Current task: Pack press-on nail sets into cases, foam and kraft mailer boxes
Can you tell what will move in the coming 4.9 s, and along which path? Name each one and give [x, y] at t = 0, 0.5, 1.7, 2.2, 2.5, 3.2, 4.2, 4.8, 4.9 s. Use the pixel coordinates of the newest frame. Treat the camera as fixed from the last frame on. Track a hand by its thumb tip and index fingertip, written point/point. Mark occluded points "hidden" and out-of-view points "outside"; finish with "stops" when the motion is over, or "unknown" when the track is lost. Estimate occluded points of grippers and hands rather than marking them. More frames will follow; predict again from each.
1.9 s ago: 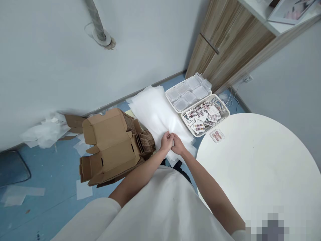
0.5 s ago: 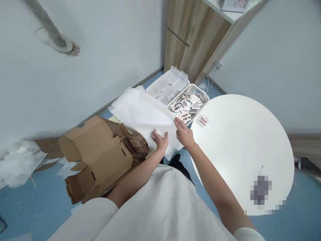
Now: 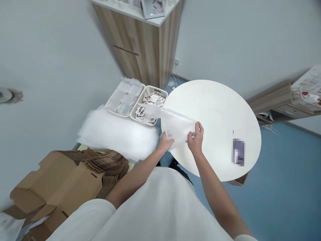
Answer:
white foam wrapping sheet: [176, 125] [196, 134] [193, 138] [196, 136] [203, 132] [200, 133] [203, 132] stops
left hand: [173, 141]/[171, 133] [192, 147]/[194, 144] [184, 136]/[186, 133] [197, 149]/[200, 142] [194, 151]/[196, 140] [193, 157]/[196, 147] [194, 152]/[196, 144] [168, 122]/[165, 114] [166, 121]/[164, 114]
right hand: [191, 133]/[197, 122] [219, 142]/[223, 136] [204, 141]/[207, 132] [209, 138]/[211, 131] [211, 141]/[216, 133] [207, 159]/[207, 149] [214, 156]/[210, 146] [180, 129]/[180, 124] [177, 127]/[177, 121]

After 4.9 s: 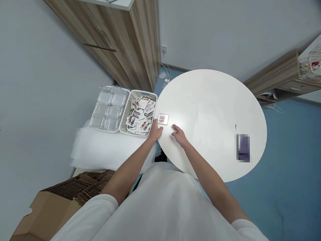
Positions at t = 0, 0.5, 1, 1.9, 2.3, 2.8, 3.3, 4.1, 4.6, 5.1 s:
white foam wrapping sheet: [203, 129] [203, 129] [203, 129] [203, 129] [203, 129] [201, 133] [202, 134] [201, 133] [201, 134] [201, 137]
small clear case of press-on nails: [163, 119] [163, 119] [181, 129] [213, 154] [211, 158] [211, 158] [211, 158] [208, 159] [207, 160] [206, 165]
left hand: [161, 127]/[157, 119] [161, 128]/[159, 119] [174, 139]/[175, 128] [201, 159]/[202, 149] [198, 165]/[199, 156] [194, 167]/[194, 162] [192, 160]/[192, 159] [191, 152]/[198, 152] [197, 164]/[202, 158] [197, 167]/[199, 161]
right hand: [173, 133]/[173, 125] [167, 130]/[168, 121] [185, 142]/[184, 131] [212, 163]/[209, 151] [210, 168]/[208, 160] [209, 166]/[206, 166] [213, 168]/[210, 167] [212, 162]/[209, 156] [204, 164]/[204, 160] [203, 169]/[204, 164]

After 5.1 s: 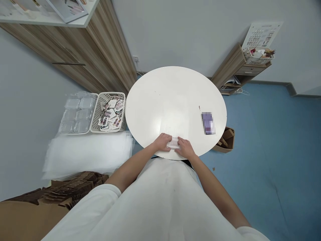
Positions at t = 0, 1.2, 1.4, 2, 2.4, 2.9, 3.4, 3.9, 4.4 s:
small clear case of press-on nails: [174, 143] [173, 137] [173, 136] hidden hidden hidden hidden hidden hidden
left hand: [170, 149]/[171, 144] [167, 135]/[166, 136] [164, 134]/[161, 137] [162, 134]/[161, 127] [169, 143]/[173, 135] [170, 148]/[172, 143] [166, 136]/[165, 138] [161, 134]/[159, 134] [169, 141]/[172, 134]
right hand: [176, 150]/[177, 146] [180, 136]/[179, 134] [183, 135]/[181, 134] [184, 136]/[182, 131] [178, 143]/[175, 137] [179, 149]/[177, 144] [180, 135]/[178, 132] [187, 136]/[188, 131] [178, 141]/[175, 135]

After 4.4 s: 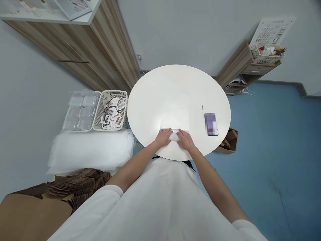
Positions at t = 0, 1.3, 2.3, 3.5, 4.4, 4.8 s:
white foam wrapping sheet: [175, 123] [174, 126] [174, 126] [173, 128] stops
left hand: [170, 141]/[173, 134] [162, 135]/[161, 136] [169, 143]/[172, 135] [162, 134]/[158, 137] [172, 146]/[174, 137] [173, 150]/[178, 138]
right hand: [179, 142]/[177, 135] [187, 138]/[187, 137] [179, 144]/[176, 138] [186, 134]/[186, 136] [185, 138]/[190, 133] [182, 136]/[184, 136]

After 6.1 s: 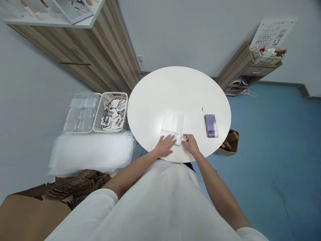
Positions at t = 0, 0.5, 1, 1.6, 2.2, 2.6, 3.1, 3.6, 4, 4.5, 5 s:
white foam wrapping sheet: [172, 131] [170, 131] [169, 133] [173, 132] [173, 133] [173, 134] [175, 138] [174, 136] [174, 135] [174, 135] [171, 133]
left hand: [172, 151]/[177, 141] [163, 144]/[157, 137] [164, 141]/[162, 141] [172, 143]/[173, 145] [172, 145]/[174, 138] [172, 144]/[174, 136] [171, 147]/[170, 142] [171, 138]/[167, 135] stops
right hand: [183, 141]/[183, 135] [175, 145]/[175, 135] [173, 148]/[173, 139] [175, 144]/[174, 138] [177, 143]/[176, 137] [177, 148]/[171, 136] [178, 146]/[175, 145] [179, 135]/[180, 135] [178, 142]/[178, 136] [179, 147]/[178, 136] [176, 140]/[175, 134]

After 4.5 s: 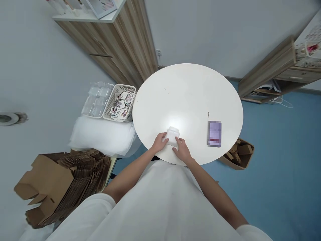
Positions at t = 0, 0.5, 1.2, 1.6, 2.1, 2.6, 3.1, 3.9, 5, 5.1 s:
white foam wrapping sheet: [173, 136] [170, 134] [141, 111] stops
flat kraft mailer box blank: [45, 185] [45, 185] [45, 185] [45, 185] [45, 185] [45, 185] [45, 185] [32, 194] [23, 201] [23, 198]
left hand: [168, 139]/[167, 134] [165, 139]/[165, 134] [140, 120]/[137, 112] [140, 120]/[137, 111] [140, 125]/[137, 117] [132, 146]/[132, 138] [65, 187]/[62, 182] [48, 208]/[57, 207] [26, 232]/[20, 224] [17, 232]/outside
right hand: [174, 148]/[175, 138] [171, 141]/[173, 135] [140, 115]/[144, 110] [138, 114]/[143, 108] [141, 120]/[148, 113] [134, 137]/[136, 132] [84, 166]/[85, 158] [45, 177]/[50, 173] [45, 178]/[44, 169] [45, 176]/[44, 166]

